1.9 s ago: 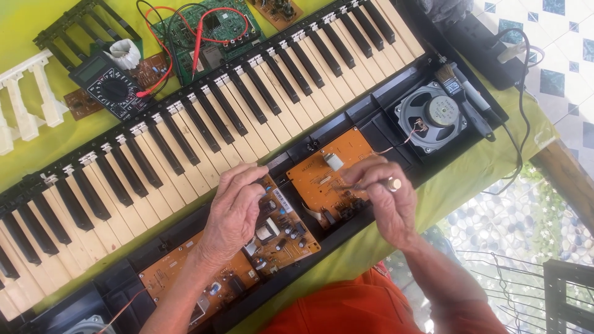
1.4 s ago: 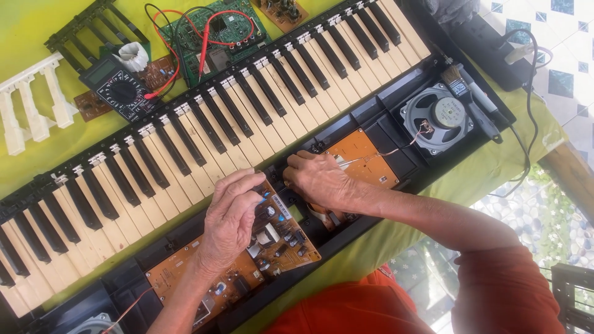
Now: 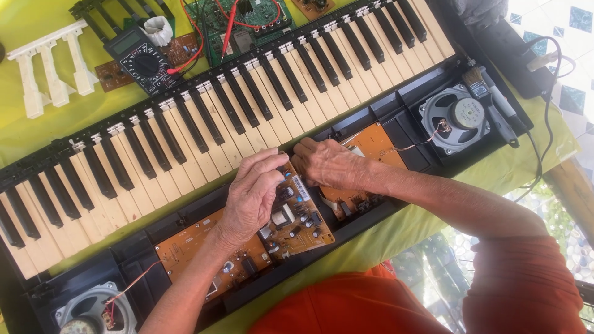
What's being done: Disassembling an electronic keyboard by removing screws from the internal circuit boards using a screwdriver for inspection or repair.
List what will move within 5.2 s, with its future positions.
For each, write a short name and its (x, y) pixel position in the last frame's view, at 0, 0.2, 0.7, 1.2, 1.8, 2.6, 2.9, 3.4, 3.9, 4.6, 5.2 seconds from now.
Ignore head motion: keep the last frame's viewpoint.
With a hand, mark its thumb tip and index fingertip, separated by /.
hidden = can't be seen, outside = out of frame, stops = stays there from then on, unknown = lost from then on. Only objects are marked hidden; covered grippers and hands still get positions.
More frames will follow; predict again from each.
metal screwdriver with brass cap: (345, 141) (309, 148) (329, 158) (318, 151) (325, 171) (351, 132) (340, 135) (328, 157) (342, 198) (322, 133) (298, 136)
left hand: (281, 178)/(285, 179) (290, 173)/(294, 175) (302, 177)/(301, 173) (310, 183)/(300, 164) (306, 159)/(312, 154) (331, 206)/(330, 201) (330, 210)/(330, 200) (328, 215)/(329, 206) (333, 213)/(334, 204) (324, 215)/(330, 214) (322, 217)/(330, 212)
right hand: (307, 172)/(311, 164) (312, 146)/(315, 141) (330, 157)/(322, 157) (321, 159)/(313, 149) (313, 165)/(309, 164) (340, 142)/(335, 132) (335, 144)/(328, 138) (320, 164)/(314, 158) (328, 202)/(317, 197) (314, 143)/(316, 146) (292, 147)/(297, 152)

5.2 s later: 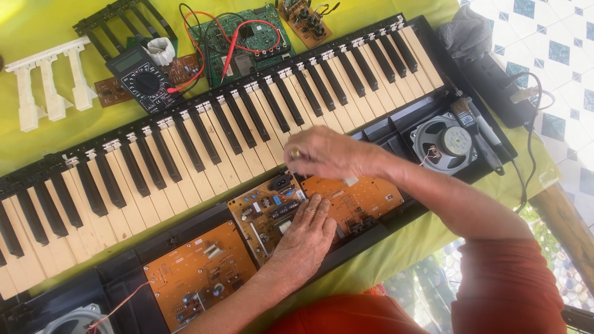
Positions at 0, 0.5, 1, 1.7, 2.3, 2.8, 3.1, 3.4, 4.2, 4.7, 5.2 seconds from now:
metal screwdriver with brass cap: (294, 155) (318, 184) (372, 162) (342, 214) (347, 200) hidden hidden hidden (355, 159) (318, 183) (322, 183)
left hand: (316, 235)/(324, 230) (318, 235)/(325, 228) (317, 232)/(327, 223) (334, 220)/(327, 222) (332, 219)/(326, 218) (321, 234)/(329, 224) (322, 234)/(328, 224) (322, 234)/(329, 224) (328, 232)/(329, 220) stops
right hand: (288, 165)/(293, 170) (309, 188)/(311, 187) (367, 164)/(361, 163) (330, 223)/(333, 211) (343, 200)/(343, 199) (306, 176)/(310, 177) (306, 170)/(315, 180) (311, 172)/(313, 180) (301, 178)/(313, 179) (312, 192)/(304, 178) (321, 190)/(313, 180)

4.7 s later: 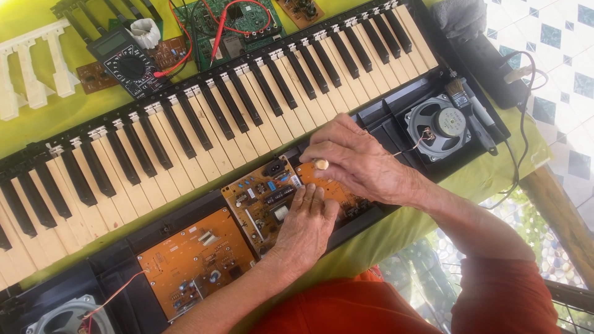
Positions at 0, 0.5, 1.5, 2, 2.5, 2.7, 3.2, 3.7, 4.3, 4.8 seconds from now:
metal screwdriver with brass cap: (315, 164) (318, 165) (308, 166) (304, 175) (302, 160) (302, 163) (310, 156) (305, 171) (302, 172) (297, 167)
left hand: (324, 216)/(327, 204) (324, 216)/(326, 203) (324, 217)/(326, 203) (325, 215)/(326, 203) (307, 163)/(298, 162) (309, 161)/(301, 162) (308, 162)/(299, 166) (317, 172)/(298, 170) (311, 178)/(290, 178) (307, 176)/(292, 174)
right hand: (309, 173)/(300, 159) (318, 172)/(310, 162) (306, 173)/(296, 156) (304, 175)/(299, 174) (302, 158)/(309, 152) (295, 160)/(315, 147) (296, 163)/(308, 146) (290, 180)/(287, 171) (294, 181)/(289, 173) (289, 175)/(279, 165)

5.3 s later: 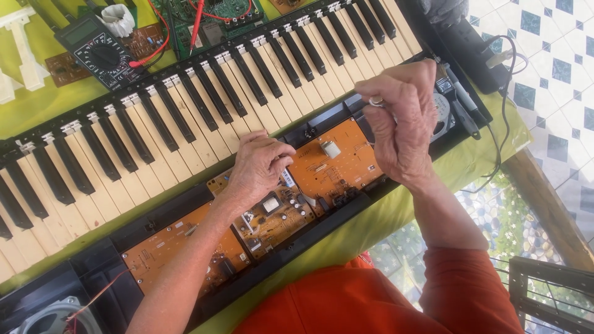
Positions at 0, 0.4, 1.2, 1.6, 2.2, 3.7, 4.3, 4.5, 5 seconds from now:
metal screwdriver with brass cap: (371, 102) (331, 128) (325, 131) (326, 132) (331, 137) (341, 198) (351, 170) (348, 170) (354, 167)
left hand: (294, 161)/(294, 158) (304, 178)/(303, 162) (306, 182)/(301, 166) (304, 181)/(298, 166) (301, 155)/(295, 136) (325, 201)/(333, 192) (290, 229)/(294, 228) (290, 229)/(294, 230) (300, 234)/(307, 224)
right hand: (373, 100)/(365, 82) (334, 129)/(325, 121) (322, 135)/(313, 126) (322, 136)/(313, 126) (330, 140)/(323, 130) (329, 190)/(327, 188) (321, 221)/(323, 211) (317, 224)/(322, 216) (312, 210)/(315, 212)

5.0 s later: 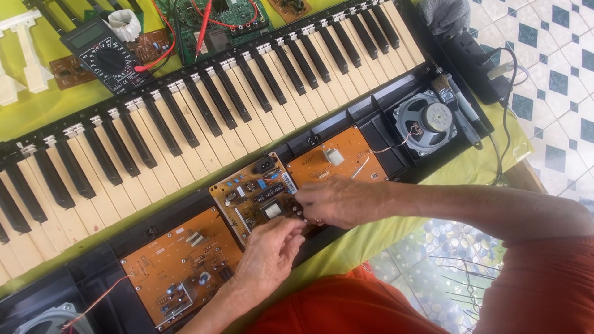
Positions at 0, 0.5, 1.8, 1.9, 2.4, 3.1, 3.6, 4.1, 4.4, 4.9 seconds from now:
metal screwdriver with brass cap: (355, 174) (324, 218) (344, 175) (344, 175) (350, 178) (351, 186) (368, 179) (355, 218) (351, 213) (346, 211)
left hand: (299, 241)/(306, 231) (309, 226)/(313, 222) (302, 236)/(309, 232) (302, 237)/(310, 231) (303, 239)/(309, 233) (306, 238)/(311, 234) (305, 238)/(310, 234) (307, 229)/(315, 218) (323, 222)/(334, 213) (328, 218)/(332, 216)
right hand: (311, 217)/(314, 220) (311, 216)/(311, 218) (318, 225)/(326, 223) (315, 225)/(328, 221) (321, 216)/(313, 214) (322, 216)/(315, 213) (319, 200)/(316, 204) (356, 240)/(343, 221) (345, 228)/(335, 217) (338, 228)/(331, 217)

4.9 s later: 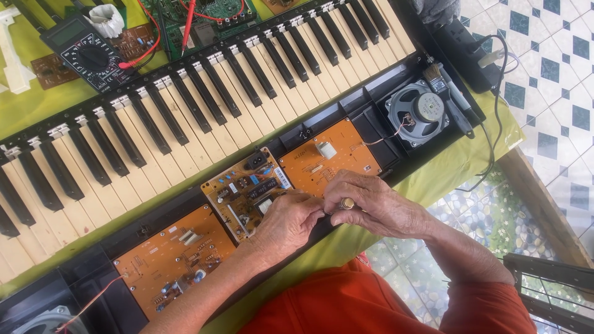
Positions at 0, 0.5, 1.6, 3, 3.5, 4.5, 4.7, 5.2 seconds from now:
metal screwdriver with brass cap: (339, 205) (336, 206) (328, 213) hidden (324, 219) (328, 214) (334, 222) (329, 223)
left hand: (322, 212)/(327, 210) (320, 212)/(326, 212) (329, 213)/(322, 220) (326, 216)/(313, 223) (328, 217)/(320, 219) (327, 214)/(328, 214) stops
right hand: (331, 222)/(324, 212) (328, 222)/(323, 212) (321, 223)/(314, 214) (316, 228)/(299, 218) (322, 221)/(301, 213) (323, 224)/(314, 207) (331, 229)/(320, 218) (329, 231)/(328, 223)

